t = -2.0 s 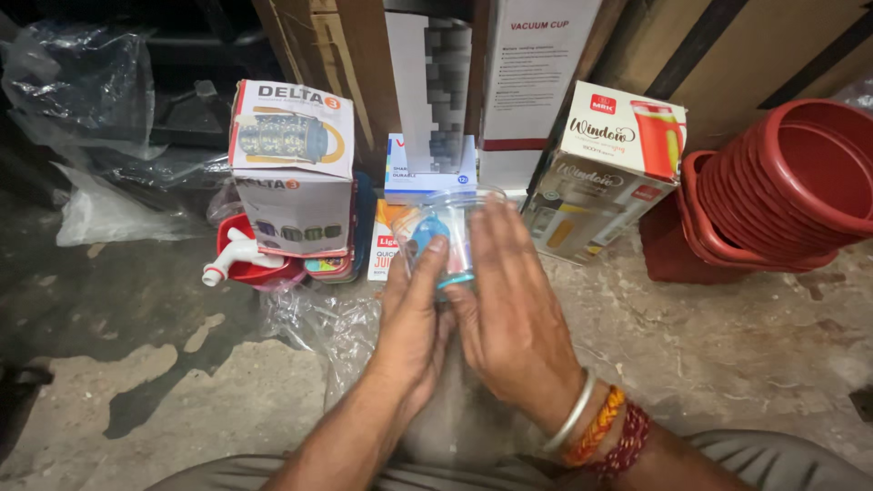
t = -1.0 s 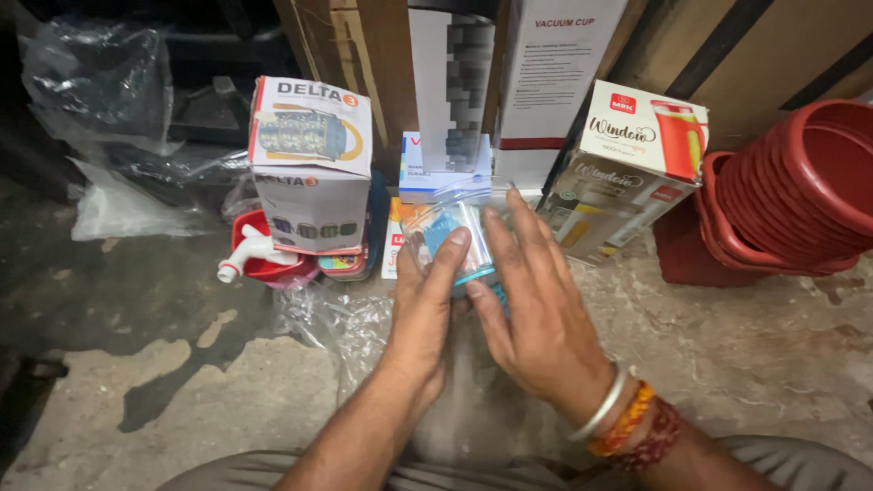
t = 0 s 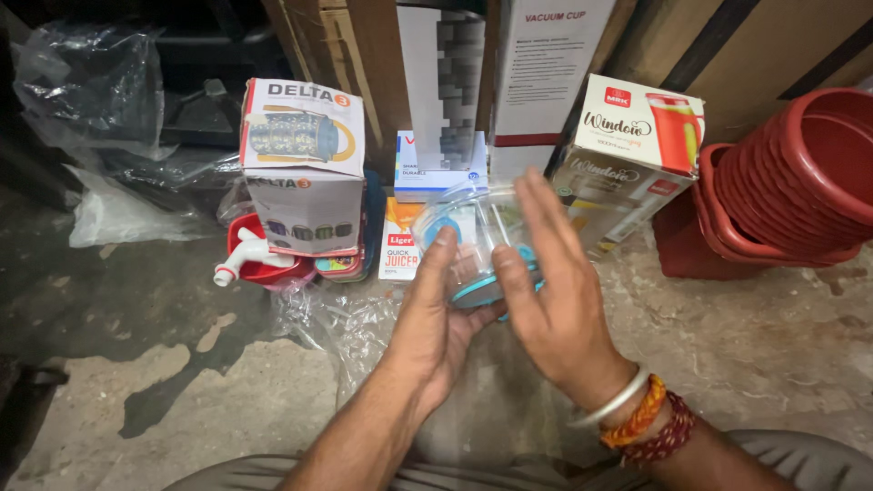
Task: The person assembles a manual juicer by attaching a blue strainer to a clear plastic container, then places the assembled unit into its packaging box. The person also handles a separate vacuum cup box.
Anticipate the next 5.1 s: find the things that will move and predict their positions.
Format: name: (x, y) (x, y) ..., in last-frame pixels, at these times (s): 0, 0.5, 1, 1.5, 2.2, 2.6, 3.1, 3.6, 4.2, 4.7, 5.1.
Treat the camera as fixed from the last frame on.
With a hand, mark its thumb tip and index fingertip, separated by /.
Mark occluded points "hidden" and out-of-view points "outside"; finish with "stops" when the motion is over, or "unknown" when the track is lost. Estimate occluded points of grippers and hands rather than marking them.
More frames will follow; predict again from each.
clear plastic juicer container with blue base ring: (480, 245) (475, 242) (480, 240) (471, 240) (476, 239) (465, 242) (475, 244) (479, 235) (474, 247) (501, 246) (483, 249)
left hand: (441, 231)/(480, 226) (452, 234)/(451, 219) (424, 228)/(476, 220) (442, 226)/(458, 218) (416, 229)/(465, 223) (463, 235)/(421, 227) (434, 228)/(461, 215) (438, 231)/(429, 214) (444, 235)/(467, 221) (440, 242)/(441, 219) (444, 237)/(464, 222)
right hand: (501, 246)/(519, 176) (491, 246)/(525, 181) (532, 223)/(525, 191) (460, 304)/(460, 231) (545, 231)/(511, 209) (476, 275)/(517, 201) (528, 250)/(532, 193) (465, 271)/(517, 191) (512, 256)/(517, 190) (491, 250)/(539, 182) (534, 238)/(545, 194)

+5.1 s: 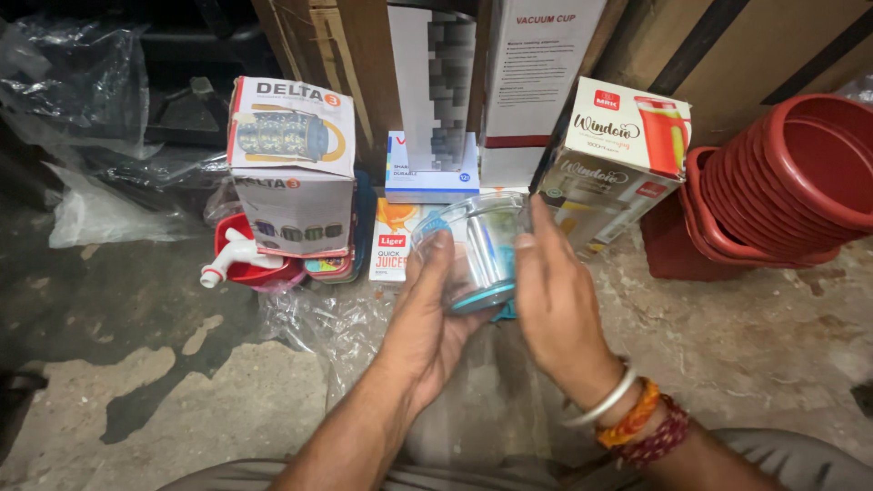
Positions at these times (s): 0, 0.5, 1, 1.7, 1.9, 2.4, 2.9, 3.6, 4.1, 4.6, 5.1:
clear plastic juicer container with blue base ring: (473, 250) (476, 236) (464, 238) (464, 253) (476, 282) (467, 282) (467, 289) (469, 292) (474, 292) stops
left hand: (434, 238)/(455, 223) (412, 226)/(425, 207) (434, 231)/(435, 225) (390, 213)/(408, 244) (416, 233)/(431, 262) (403, 240)/(429, 242) (407, 246)/(434, 251) (417, 253)/(449, 247) (417, 254)/(444, 253) (415, 253)/(447, 248) (421, 256)/(447, 258)
right hand: (525, 239)/(535, 195) (518, 247)/(542, 180) (452, 315)/(450, 242) (470, 276)/(512, 198) (445, 299)/(494, 206) (479, 305)/(478, 219) (485, 262)/(478, 226) (467, 292)/(475, 222) (475, 267)/(482, 225) (486, 329)/(482, 219) (473, 267)/(490, 235)

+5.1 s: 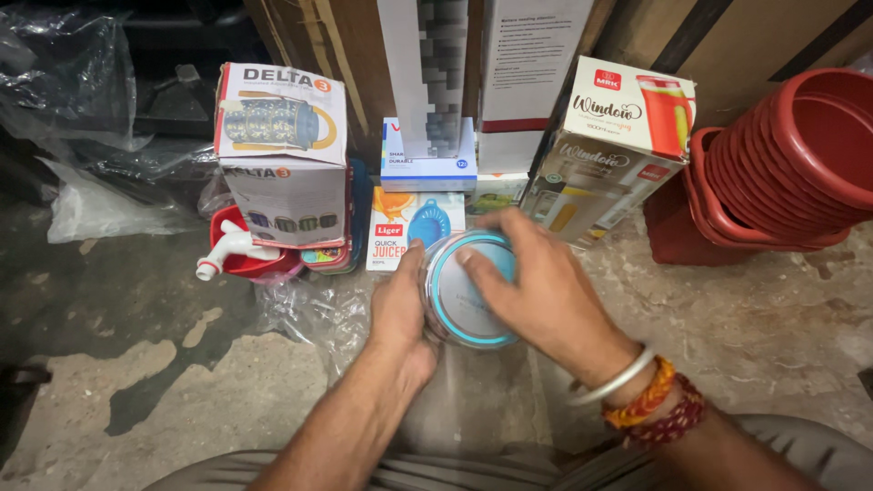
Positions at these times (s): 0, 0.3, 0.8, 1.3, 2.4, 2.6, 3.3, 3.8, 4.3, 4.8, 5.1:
clear plastic juicer container with blue base ring: (473, 288) (468, 288) (473, 289) (458, 245) (464, 235) (470, 238) (463, 241) (461, 241) (468, 232) (471, 239) (471, 246)
left hand: (415, 247)/(442, 248) (410, 245)/(439, 245) (411, 248)/(439, 249) (390, 226)/(413, 251) (400, 207)/(436, 238) (404, 210)/(436, 244) (391, 205)/(426, 238) (389, 210)/(422, 241) (416, 226)/(431, 222) (414, 203)/(388, 192) (408, 203)/(452, 215)
right hand: (466, 256)/(484, 223) (462, 322)/(475, 211) (464, 272)/(480, 225) (485, 244)/(503, 213) (516, 212)/(491, 208) (484, 270)/(511, 195) (478, 253)/(520, 182) (480, 253)/(509, 201) (483, 240)/(504, 207) (495, 255)/(505, 251) (456, 305)/(435, 275)

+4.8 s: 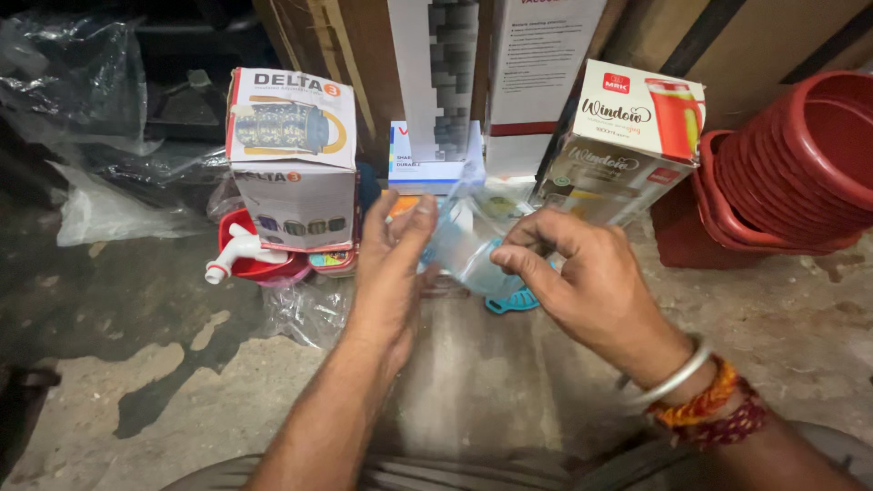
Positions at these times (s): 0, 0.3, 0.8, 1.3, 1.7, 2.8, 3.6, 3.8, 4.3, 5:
clear plastic juicer container with blue base ring: (480, 239) (480, 246) (492, 237) (490, 242) (498, 246) (495, 227) (484, 231) (491, 234) (487, 254) (479, 229)
left hand: (424, 203)/(396, 192) (418, 203)/(460, 216) (442, 220)/(476, 216) (434, 216)/(483, 237) (432, 220)/(470, 204) (500, 250)/(422, 170) (488, 239)/(415, 171) (532, 274)/(460, 180) (391, 202)/(468, 197) (424, 217)/(456, 238)
right hand: (504, 256)/(514, 252) (466, 305)/(444, 275) (465, 307)/(436, 256) (463, 317)/(426, 258) (491, 277)/(460, 240) (513, 214)/(484, 239) (517, 224)/(492, 253) (563, 197)/(533, 244) (562, 187)/(519, 208) (513, 215)/(529, 191)

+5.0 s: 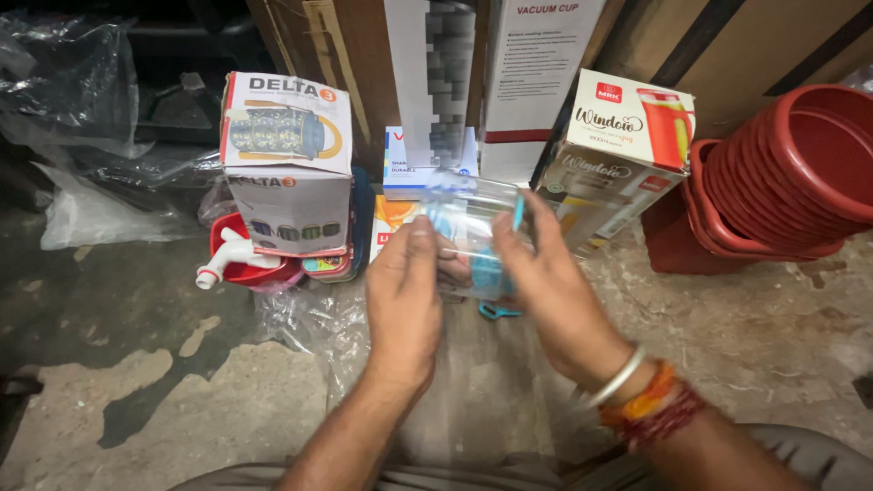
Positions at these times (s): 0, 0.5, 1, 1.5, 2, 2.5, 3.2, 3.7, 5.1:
clear plastic juicer container with blue base ring: (473, 237) (460, 245) (455, 249) (469, 250) (462, 245) (459, 244) (468, 248) (467, 243) (472, 223)
left hand: (419, 225)/(451, 247) (394, 209)/(427, 242) (396, 212)/(425, 247) (402, 217)/(430, 257) (393, 216)/(425, 250) (393, 219)/(424, 251) (405, 219)/(434, 255) (403, 215)/(431, 254) (406, 208)/(417, 204)
right hand: (508, 224)/(523, 200) (457, 321)/(487, 200) (456, 325)/(473, 211) (478, 259)/(505, 214) (497, 232)/(501, 202) (447, 319)/(498, 187) (489, 251)/(495, 223) (471, 282)/(518, 193) (522, 220)/(503, 206)

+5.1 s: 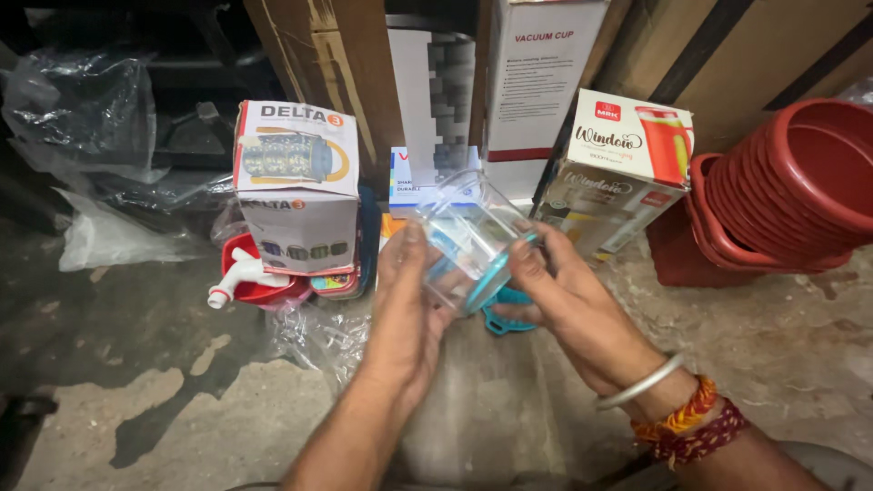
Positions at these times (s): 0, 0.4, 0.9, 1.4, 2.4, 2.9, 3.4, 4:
clear plastic juicer container with blue base ring: (473, 243) (486, 268) (493, 256) (483, 258) (485, 247) (484, 263) stops
left hand: (408, 231)/(420, 225) (425, 223)/(459, 224) (482, 259)/(431, 205) (440, 248)/(454, 218) (435, 250)/(455, 224) (434, 243)/(461, 240) (436, 250)/(462, 230) (447, 252)/(470, 239)
right hand: (521, 240)/(504, 225) (508, 276)/(511, 229) (530, 248)/(505, 252) (470, 312)/(449, 296) (470, 307)/(448, 285) (462, 330)/(432, 295) (474, 337)/(439, 300) (467, 307)/(444, 281)

